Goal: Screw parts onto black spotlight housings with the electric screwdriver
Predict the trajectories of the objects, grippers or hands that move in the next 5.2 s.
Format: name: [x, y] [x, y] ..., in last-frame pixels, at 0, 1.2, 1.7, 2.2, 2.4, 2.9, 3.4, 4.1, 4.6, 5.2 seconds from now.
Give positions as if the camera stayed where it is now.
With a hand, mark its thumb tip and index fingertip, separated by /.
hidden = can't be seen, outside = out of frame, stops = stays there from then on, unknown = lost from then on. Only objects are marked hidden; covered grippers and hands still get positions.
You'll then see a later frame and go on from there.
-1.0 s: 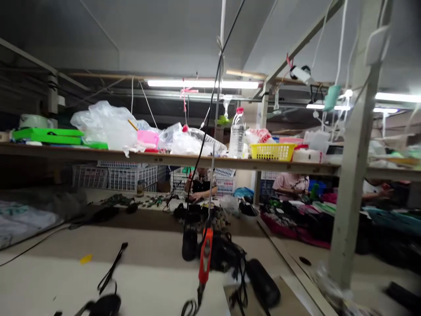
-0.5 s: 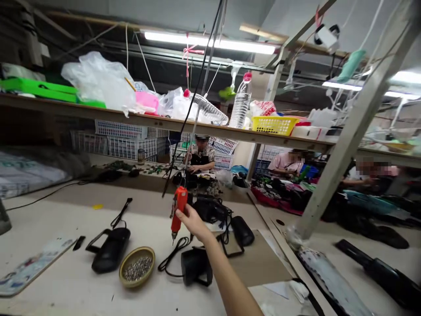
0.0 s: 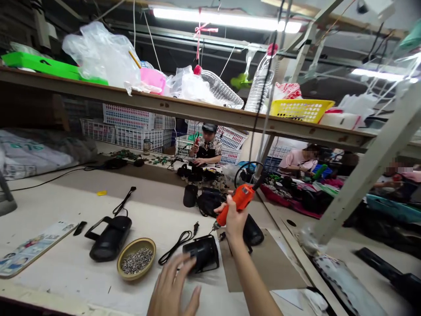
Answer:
orange electric screwdriver: [235, 205] [224, 214] [211, 205] [208, 212] [209, 210] [211, 208] [215, 207] [221, 208] [232, 205] [228, 205]
black spotlight housing with bracket and cord: [201, 255] [192, 265] [192, 267] [194, 271] [193, 269] [194, 272] [194, 275] [196, 278] [199, 294] [200, 296]
right hand: [228, 196]/[228, 194] [211, 206]/[208, 209] [199, 201]/[197, 207] [222, 195]/[191, 206] [219, 197]/[192, 211] [221, 193]/[194, 212] [225, 193]/[199, 211] [232, 196]/[204, 210] [240, 196]/[213, 206] [232, 196]/[213, 205]

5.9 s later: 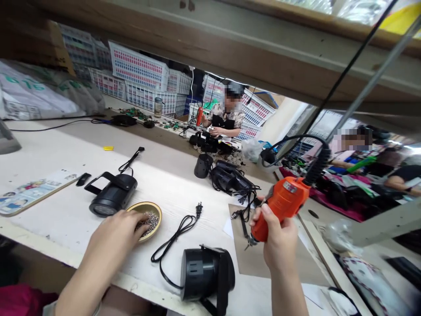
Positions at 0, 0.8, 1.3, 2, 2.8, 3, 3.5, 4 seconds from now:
orange electric screwdriver: [279, 209] [374, 302] outside outside [403, 303] [395, 300] [400, 295] outside
black spotlight housing with bracket and cord: [207, 274] [207, 274] [207, 274] [206, 266] [204, 239] [204, 244] [209, 269] [207, 287]
small metal screw: hidden [178, 306] outside outside outside outside outside outside
left hand: [146, 221]/[148, 221] [181, 305]/[187, 296] outside [192, 300]/[207, 276] [198, 250]/[198, 223] [198, 257]/[204, 238] [201, 292]/[215, 240] outside/[212, 255]
right hand: [260, 204]/[261, 198] [352, 308]/[306, 264] outside outside/[333, 280] [377, 303]/[330, 265] [368, 299]/[323, 251] [371, 294]/[324, 259] [398, 301]/[334, 256]

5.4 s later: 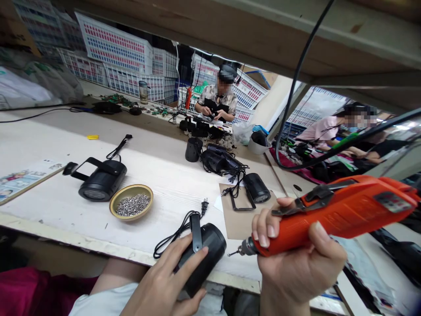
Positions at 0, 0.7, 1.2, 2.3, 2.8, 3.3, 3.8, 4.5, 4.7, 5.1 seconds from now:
orange electric screwdriver: [332, 215] [332, 209] [327, 208] [317, 205] [310, 203] [311, 215] [311, 219] [260, 187] [254, 190] [288, 204]
left hand: [192, 278]/[204, 248] [192, 277]/[212, 260] [192, 275]/[211, 256] [194, 276]/[214, 262] [194, 276]/[214, 262] [195, 278]/[215, 262] [196, 277]/[215, 260] [194, 276]/[207, 253] [192, 274]/[208, 253] [176, 271]/[194, 250]
right hand: [318, 220]/[283, 202] [320, 214]/[278, 195] [313, 217]/[271, 196] [297, 215]/[262, 200] [291, 216]/[257, 200] [286, 230]/[258, 203] [269, 230]/[247, 210] [217, 212]/[206, 207] [220, 211]/[206, 204] [272, 205]/[273, 197]

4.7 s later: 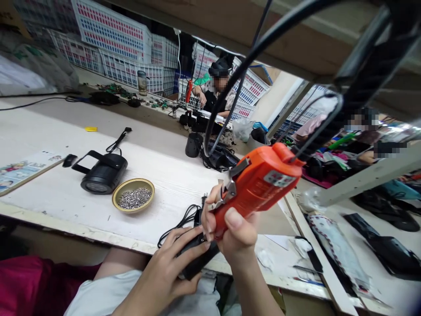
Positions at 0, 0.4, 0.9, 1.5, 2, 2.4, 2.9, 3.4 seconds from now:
orange electric screwdriver: [255, 188] [285, 201] [235, 143] stops
black spotlight housing with bracket and cord: [198, 249] [196, 244] [194, 249] [209, 258] [233, 272] [232, 273] [299, 224] [284, 216]
left hand: [192, 263]/[208, 245] [177, 260]/[194, 242] [181, 269]/[205, 261] [182, 280]/[208, 280] [182, 281]/[197, 274] [183, 280]/[200, 275] [118, 237]/[112, 220] [127, 185]/[130, 179]
right hand: [225, 207]/[210, 200] [271, 202]/[271, 194] [202, 236]/[198, 221] [234, 235]/[224, 235] [272, 257]/[254, 250] [271, 251]/[253, 249] [321, 230]/[316, 226] [277, 201]/[297, 195]

